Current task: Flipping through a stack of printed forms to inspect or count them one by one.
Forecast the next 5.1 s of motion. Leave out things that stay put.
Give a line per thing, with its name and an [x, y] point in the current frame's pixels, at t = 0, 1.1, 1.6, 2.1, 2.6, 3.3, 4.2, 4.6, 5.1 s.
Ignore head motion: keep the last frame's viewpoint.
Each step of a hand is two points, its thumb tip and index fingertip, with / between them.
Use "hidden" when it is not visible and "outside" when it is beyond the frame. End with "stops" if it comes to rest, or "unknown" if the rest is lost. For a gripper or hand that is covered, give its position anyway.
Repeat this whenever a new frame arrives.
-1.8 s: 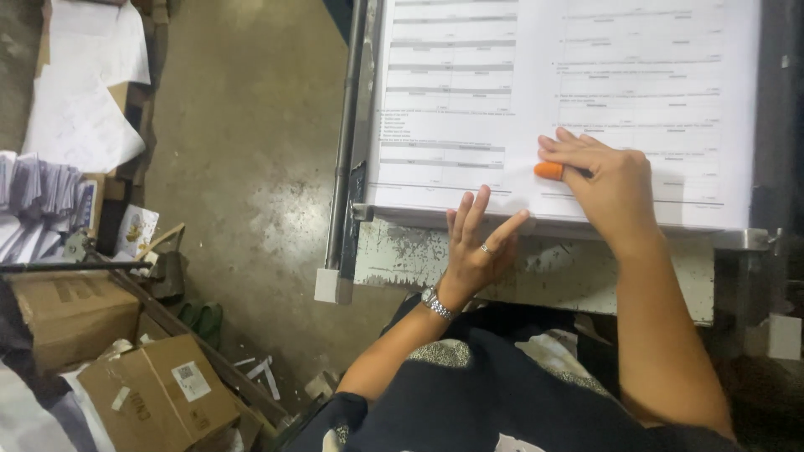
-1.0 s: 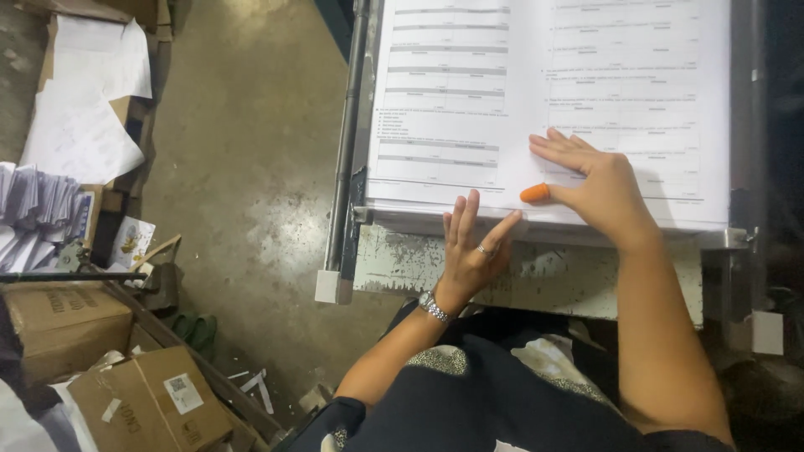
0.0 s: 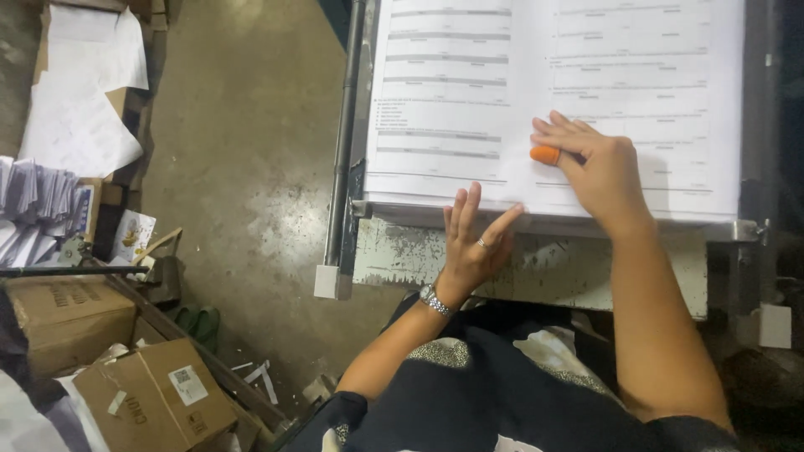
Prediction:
orange rubber thimble: [545, 154] [558, 157] [559, 157] [535, 176] [547, 171] [555, 162] [549, 191] [555, 162] [548, 173]
right hand: [535, 156]/[530, 134] [547, 154]/[536, 132] [548, 152]/[537, 129] [523, 178]/[527, 114] [536, 180]/[533, 121] [560, 158]/[544, 128] [543, 188]/[538, 149] [543, 165]/[543, 141] [551, 168]/[539, 152]

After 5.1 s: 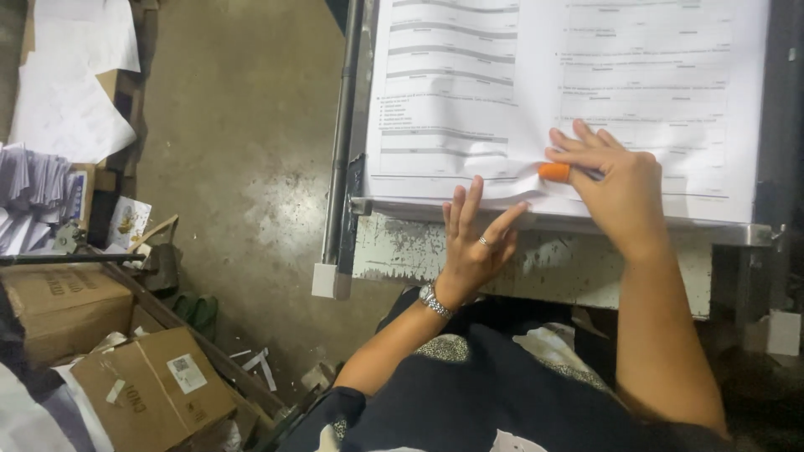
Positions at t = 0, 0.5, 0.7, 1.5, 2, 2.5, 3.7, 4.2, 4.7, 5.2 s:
orange rubber thimble: [554, 172] [582, 167] [598, 161] [532, 247] stops
left hand: [510, 223]/[521, 205] [512, 223]/[523, 206] [509, 218]/[522, 204] [505, 221]/[522, 203] [504, 221]/[523, 207] [503, 218]/[522, 206] [522, 227]/[535, 211] [521, 228]/[532, 208] [537, 237]/[530, 206] [503, 228]/[525, 210]
right hand: [557, 167]/[546, 150] [569, 165]/[566, 153] [586, 155]/[579, 147] [564, 260]/[562, 255] [609, 284]/[580, 286] [605, 290]/[605, 332] [546, 230]/[547, 191] [544, 231]/[546, 190] [559, 212]/[554, 176] [539, 203]/[547, 129]

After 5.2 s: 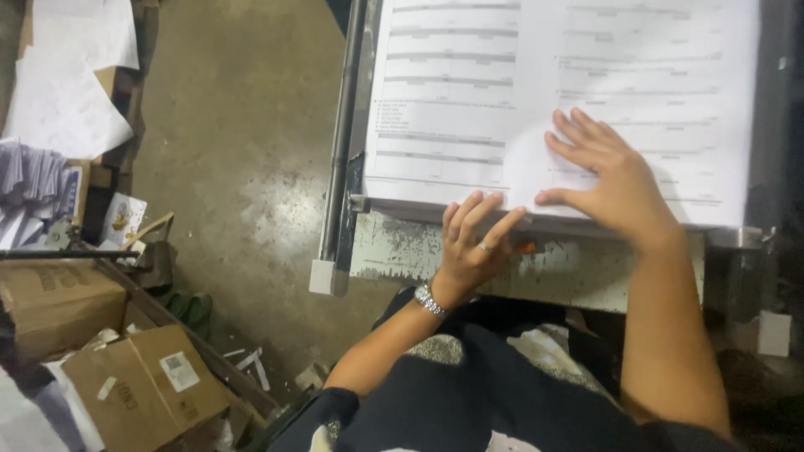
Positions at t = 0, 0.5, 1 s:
right hand: [534, 203]/[542, 130] [541, 181]/[541, 137] [549, 169]/[542, 144]

